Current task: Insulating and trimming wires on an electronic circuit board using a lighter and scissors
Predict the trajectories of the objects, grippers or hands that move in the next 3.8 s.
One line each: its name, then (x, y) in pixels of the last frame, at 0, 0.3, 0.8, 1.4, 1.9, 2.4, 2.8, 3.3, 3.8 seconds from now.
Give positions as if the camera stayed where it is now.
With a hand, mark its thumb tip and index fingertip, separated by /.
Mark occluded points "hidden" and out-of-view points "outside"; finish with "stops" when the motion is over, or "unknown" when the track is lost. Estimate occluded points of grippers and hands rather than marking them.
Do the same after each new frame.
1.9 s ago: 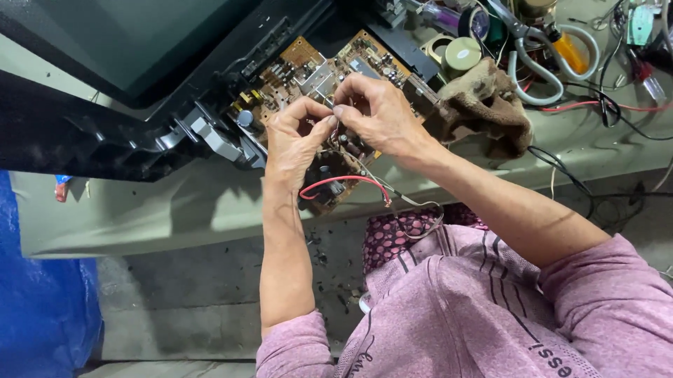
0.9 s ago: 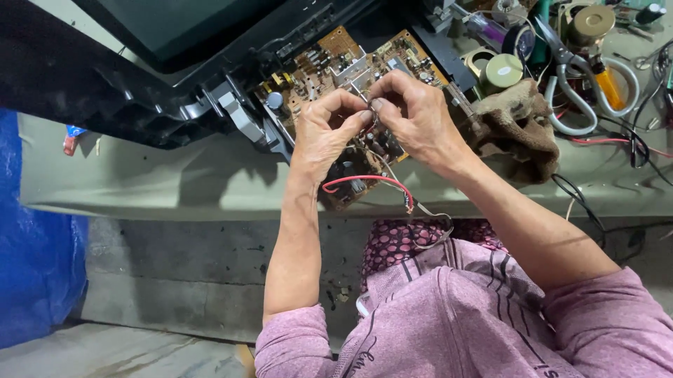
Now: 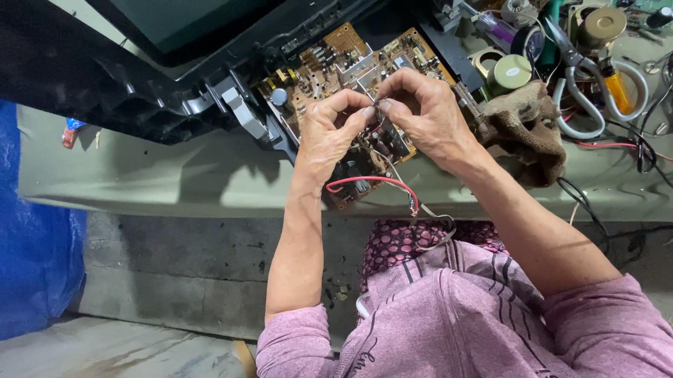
bunch of thin wires: (376, 109) (373, 107) (363, 115) (352, 116) (347, 111) (355, 110) (371, 118) (355, 117) (382, 125)
left hand: (372, 108)/(375, 112) (371, 107)/(368, 103) (363, 115)/(357, 111) (352, 116)/(350, 117) (344, 110)/(339, 117) (354, 112)/(352, 114) (365, 114)/(365, 115) (342, 118)/(350, 115) (302, 186)/(308, 181)
right hand: (383, 103)/(380, 102) (376, 102)/(376, 101) (365, 112)/(360, 109) (360, 116)/(355, 115) (368, 116)/(355, 102) (363, 117)/(367, 111) (488, 86)/(487, 71) (584, 110)/(620, 84) (591, 99)/(624, 82)

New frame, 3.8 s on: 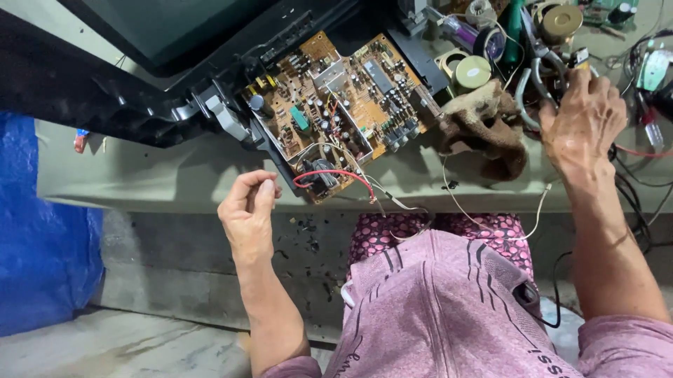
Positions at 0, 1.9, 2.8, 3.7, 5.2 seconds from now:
grey-handled scissors: (545, 61) (421, 163) (410, 176) (383, 177) (375, 158)
bunch of thin wires: (332, 131) (332, 131) (326, 116) stops
left hand: (267, 182)/(273, 177) outside (326, 113)/(322, 104) (312, 116)/(316, 115) (314, 112)/(317, 112)
right hand: (543, 96)/(577, 79) (425, 185)/(395, 152) (425, 192)/(386, 161) (392, 207)/(369, 163) (376, 184)/(371, 133)

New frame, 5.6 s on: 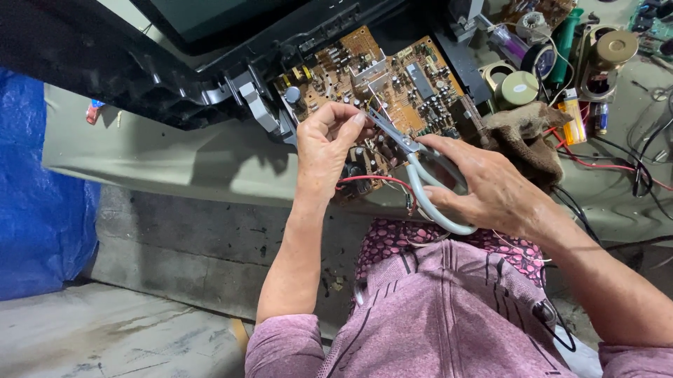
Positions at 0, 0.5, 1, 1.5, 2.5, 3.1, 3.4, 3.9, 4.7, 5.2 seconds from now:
grey-handled scissors: (423, 168) (426, 167) (425, 166) (431, 164) (568, 88) (573, 102) stops
bunch of thin wires: (366, 114) (367, 113) (367, 114) (369, 116) (380, 120) (376, 121) (379, 121) (377, 119) (373, 117) (369, 118)
left hand: (362, 117)/(365, 116) (365, 117)/(365, 118) (365, 116)/(365, 117) (362, 116)/(364, 117) (380, 122)/(381, 126) (380, 123)/(378, 127) (377, 123)/(377, 119) (374, 122)/(378, 115) (372, 121)/(373, 116) (364, 121)/(367, 124)
right hand: (423, 192)/(419, 140) (429, 189)/(423, 140) (430, 186)/(425, 139) (434, 185)/(427, 138) (571, 100)/(604, 92) (380, 119)/(384, 107) (392, 97)/(387, 100) (380, 109)/(377, 113) (377, 111)/(373, 109) (393, 92)/(391, 93)

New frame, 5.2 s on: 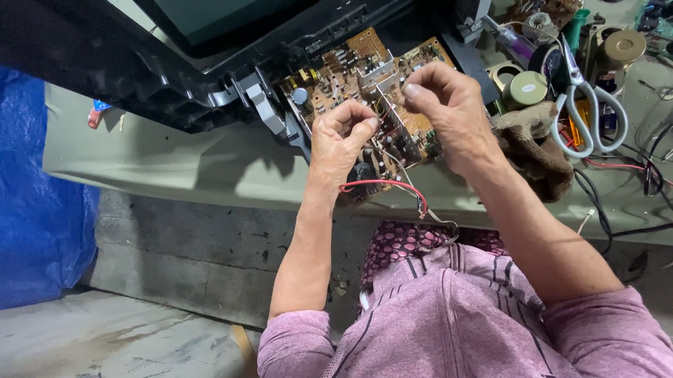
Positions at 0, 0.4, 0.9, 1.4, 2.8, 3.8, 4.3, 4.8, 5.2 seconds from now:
right hand: (405, 92)/(403, 93) (393, 102)/(387, 98) (390, 97)/(384, 101) (378, 114)/(376, 113) (384, 108)/(384, 109) (385, 100)/(381, 93) (396, 94)/(387, 93) (381, 113)/(382, 114) (433, 107)/(424, 101)

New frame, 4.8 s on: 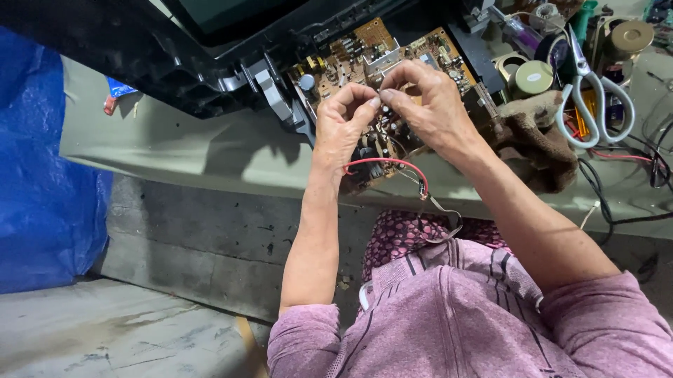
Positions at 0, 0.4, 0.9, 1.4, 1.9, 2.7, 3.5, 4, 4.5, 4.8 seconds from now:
right hand: (384, 93)/(385, 95) (434, 86)/(426, 81) (447, 136)/(438, 127) (430, 135)/(421, 138) (409, 129)/(409, 123) (394, 104)/(396, 101) (388, 112)/(393, 107) (390, 112)/(393, 107) (387, 113)/(386, 109) (388, 114)/(386, 109)

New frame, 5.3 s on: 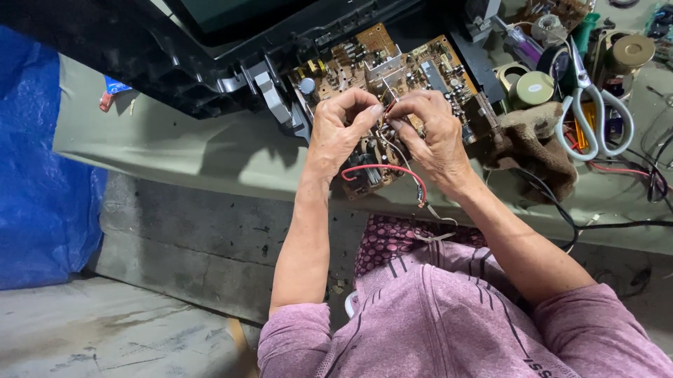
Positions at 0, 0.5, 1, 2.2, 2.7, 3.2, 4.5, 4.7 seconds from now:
left hand: (381, 108)/(381, 110) (379, 104)/(381, 108) (378, 106)/(382, 105) (376, 109)/(378, 92) (376, 106)/(377, 95) (371, 104)/(377, 100) stops
right hand: (392, 120)/(389, 117) (387, 116)/(388, 101) (385, 114)/(386, 94) (386, 113)/(383, 98) (385, 112)/(381, 96) (386, 111)/(381, 98) stops

